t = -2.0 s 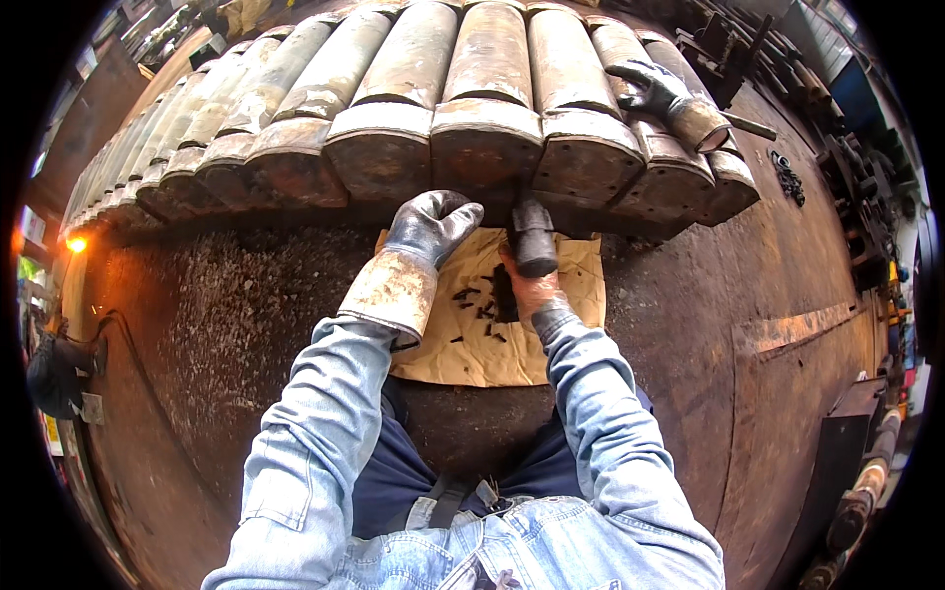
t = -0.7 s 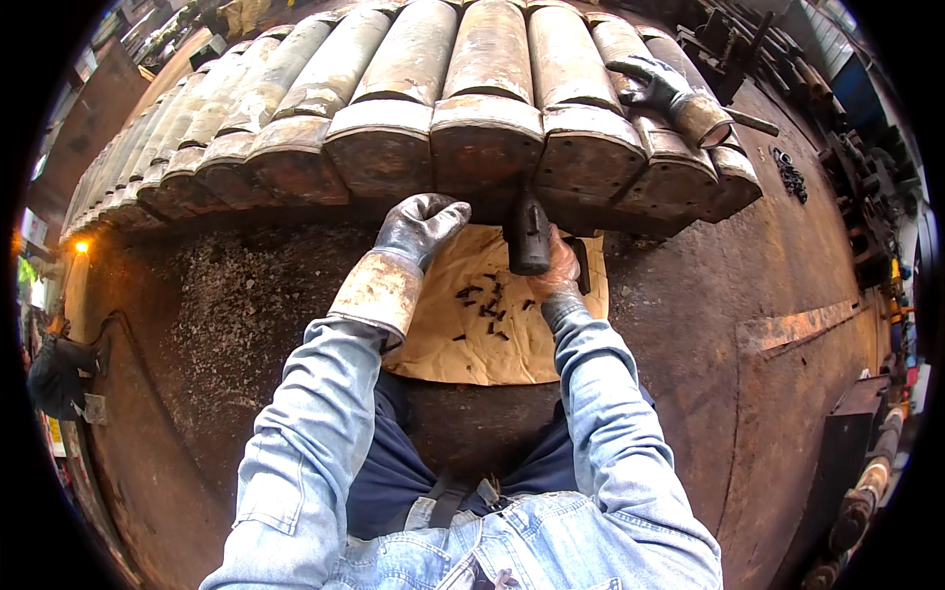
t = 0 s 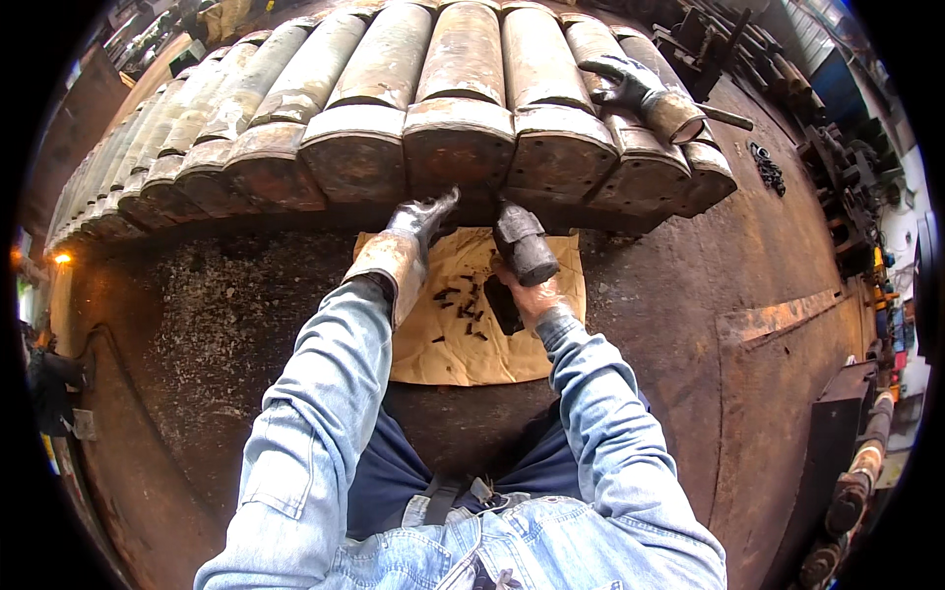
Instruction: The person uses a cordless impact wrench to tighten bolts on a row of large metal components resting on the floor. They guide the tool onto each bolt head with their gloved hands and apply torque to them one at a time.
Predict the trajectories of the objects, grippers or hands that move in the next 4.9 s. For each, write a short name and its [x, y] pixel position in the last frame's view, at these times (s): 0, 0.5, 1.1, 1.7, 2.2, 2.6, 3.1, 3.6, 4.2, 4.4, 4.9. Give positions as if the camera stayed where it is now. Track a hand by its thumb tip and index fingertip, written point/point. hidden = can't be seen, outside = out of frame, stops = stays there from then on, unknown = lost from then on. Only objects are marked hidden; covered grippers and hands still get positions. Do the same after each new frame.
black cordless impact wrench: [523, 248] [526, 267] [530, 274] [548, 267] [507, 250] [503, 241] [484, 241] [495, 242] [477, 242] [475, 246] [460, 243]
left hand: [457, 193]/[455, 204] [486, 181]/[516, 205] [485, 199]/[488, 186] [461, 219]/[457, 216] [417, 224]/[416, 224] [382, 221]/[382, 214] [388, 229]/[390, 221] [377, 223]/[380, 212] [375, 226]/[377, 218] [393, 230]/[394, 223] [395, 230]/[395, 223]
right hand: [494, 261]/[505, 235] [496, 292]/[500, 259] [499, 300]/[506, 256] [520, 289]/[534, 258] [476, 259]/[499, 240] [484, 282]/[472, 263] [454, 248]/[455, 248] [462, 247]/[461, 251] [469, 246]/[470, 240] [483, 239]/[473, 241] [471, 231]/[459, 235]

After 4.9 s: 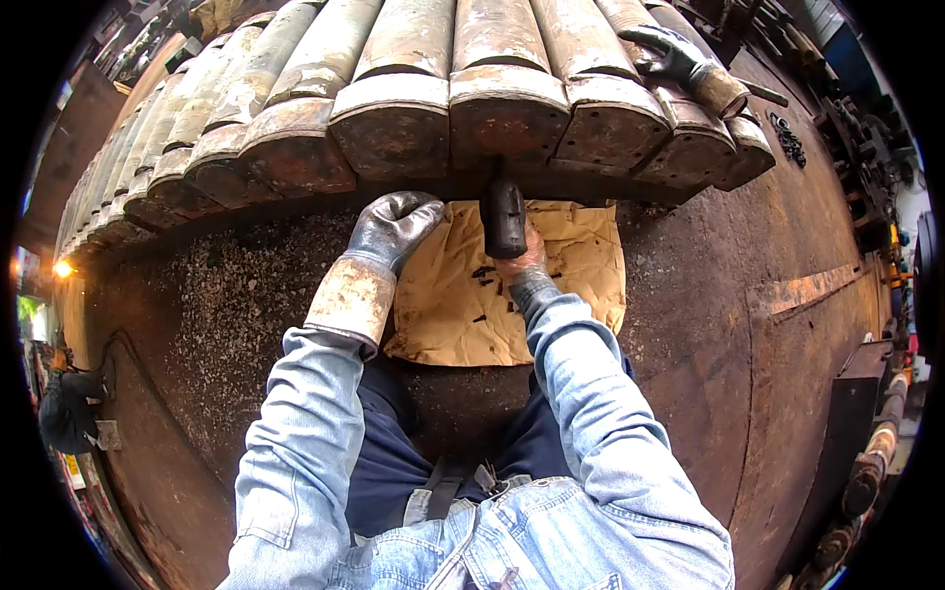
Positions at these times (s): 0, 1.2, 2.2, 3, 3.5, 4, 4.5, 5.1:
black cordless impact wrench: [503, 220] [509, 222] [519, 222] [537, 227] [517, 227] [516, 227] [528, 229] [531, 230]
left hand: [437, 209]/[436, 202] [441, 201]/[444, 196] [461, 198]/[441, 199] [478, 177]/[476, 187] [466, 180]/[467, 191] [469, 177]/[474, 189] [499, 162]/[513, 173] [493, 156]/[517, 169]
right hand: [515, 206]/[500, 211] [501, 232]/[516, 211] [511, 235]/[523, 202] [527, 240]/[534, 221] [509, 243]/[523, 220] [514, 243]/[529, 217] [520, 244]/[524, 230] [512, 250]/[507, 205]

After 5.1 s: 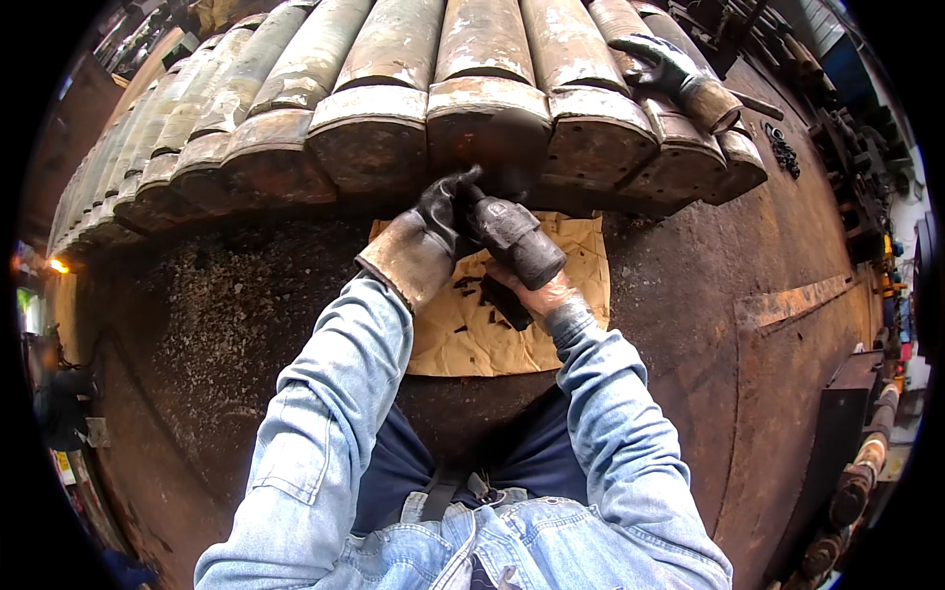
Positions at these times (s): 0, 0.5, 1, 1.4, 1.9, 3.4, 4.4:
black cordless impact wrench: [515, 246] [511, 263] [506, 259] [514, 252] [496, 248] [497, 218] [466, 222]
left hand: [482, 170]/[505, 183] [446, 174]/[462, 178] [431, 178]/[455, 175] [433, 164]/[449, 167] [413, 163]/[439, 168] [422, 221]/[403, 206] [395, 216]/[386, 209]
right hand: [496, 266]/[492, 221] [489, 289]/[471, 230] [480, 294]/[476, 270] [482, 291]/[479, 274] [474, 282]/[472, 274] [465, 239]/[471, 242] [453, 223]/[452, 210]

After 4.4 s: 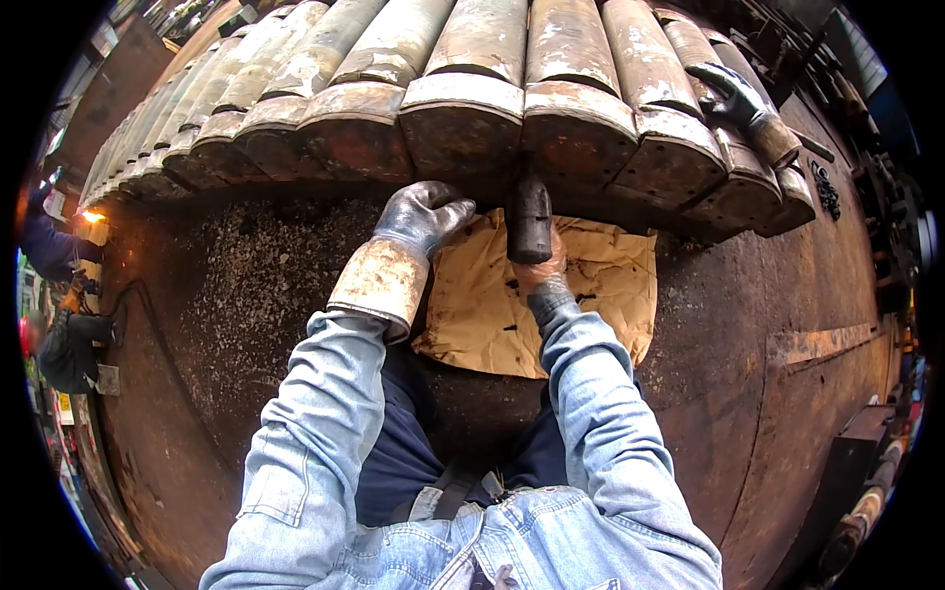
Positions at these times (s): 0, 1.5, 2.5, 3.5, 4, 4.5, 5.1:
black cordless impact wrench: [529, 221] [540, 235] [609, 272] [595, 259] [600, 255] [592, 206] [528, 189]
left hand: [464, 207]/[453, 198] [531, 158]/[545, 168] [557, 197]/[587, 177] [532, 176]/[549, 166] [525, 197]/[545, 170] [510, 189]/[493, 187] [479, 183]/[475, 182]
right hand: [516, 221]/[516, 208] [533, 246]/[545, 224] [572, 298]/[583, 238] [557, 278]/[562, 271] [560, 276]/[563, 260] [553, 220]/[555, 207] [512, 205]/[527, 183]

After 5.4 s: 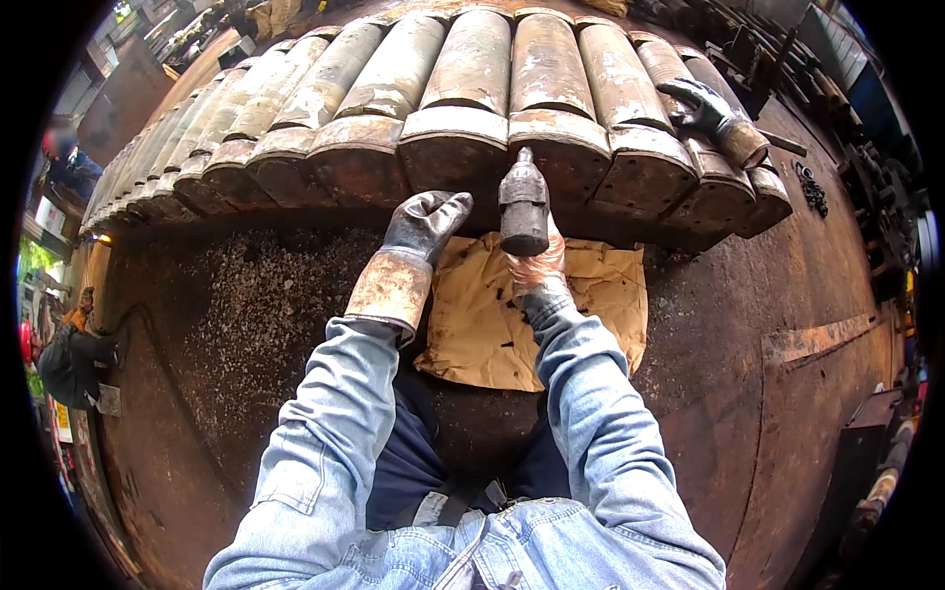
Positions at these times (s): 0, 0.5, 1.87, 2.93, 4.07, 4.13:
black cordless impact wrench: [524, 208] [528, 207] [575, 266] [627, 281] [657, 298] [652, 296]
left hand: [468, 202]/[464, 203] [468, 231]/[469, 200] [531, 180]/[559, 196] [538, 214]/[541, 204] [450, 316]/[432, 306] [453, 319]/[436, 308]
right hand: [514, 219]/[521, 203] [515, 222]/[531, 207] [545, 289]/[546, 274] [585, 301]/[587, 267] [634, 307]/[634, 279] [629, 304]/[628, 276]

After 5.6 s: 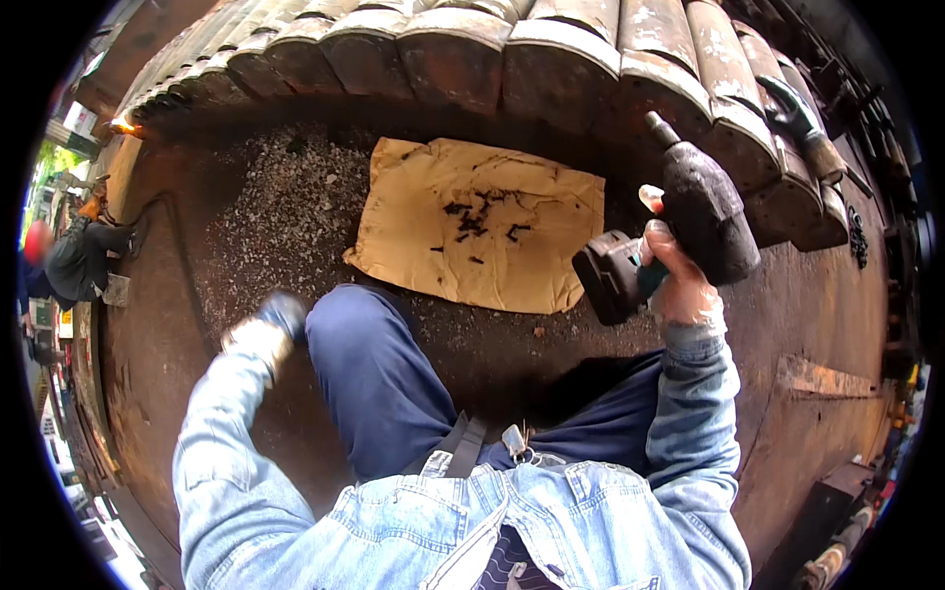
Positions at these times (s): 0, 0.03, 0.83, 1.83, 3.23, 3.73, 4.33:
black cordless impact wrench: [691, 226] [690, 225] [629, 190] [584, 230] [590, 150] stops
left hand: [297, 356]/[291, 341] [305, 369]/[297, 358] [399, 337]/[397, 341] [334, 267]/[340, 264] [260, 66]/[326, 51] [303, 50]/[382, 51] [347, 74]/[406, 89]
right hand: [655, 229]/[654, 205] [652, 229]/[651, 205] [599, 207]/[607, 192] [535, 219]/[552, 202] [556, 141]/[548, 164] [557, 140]/[582, 128] [553, 154]/[582, 137]

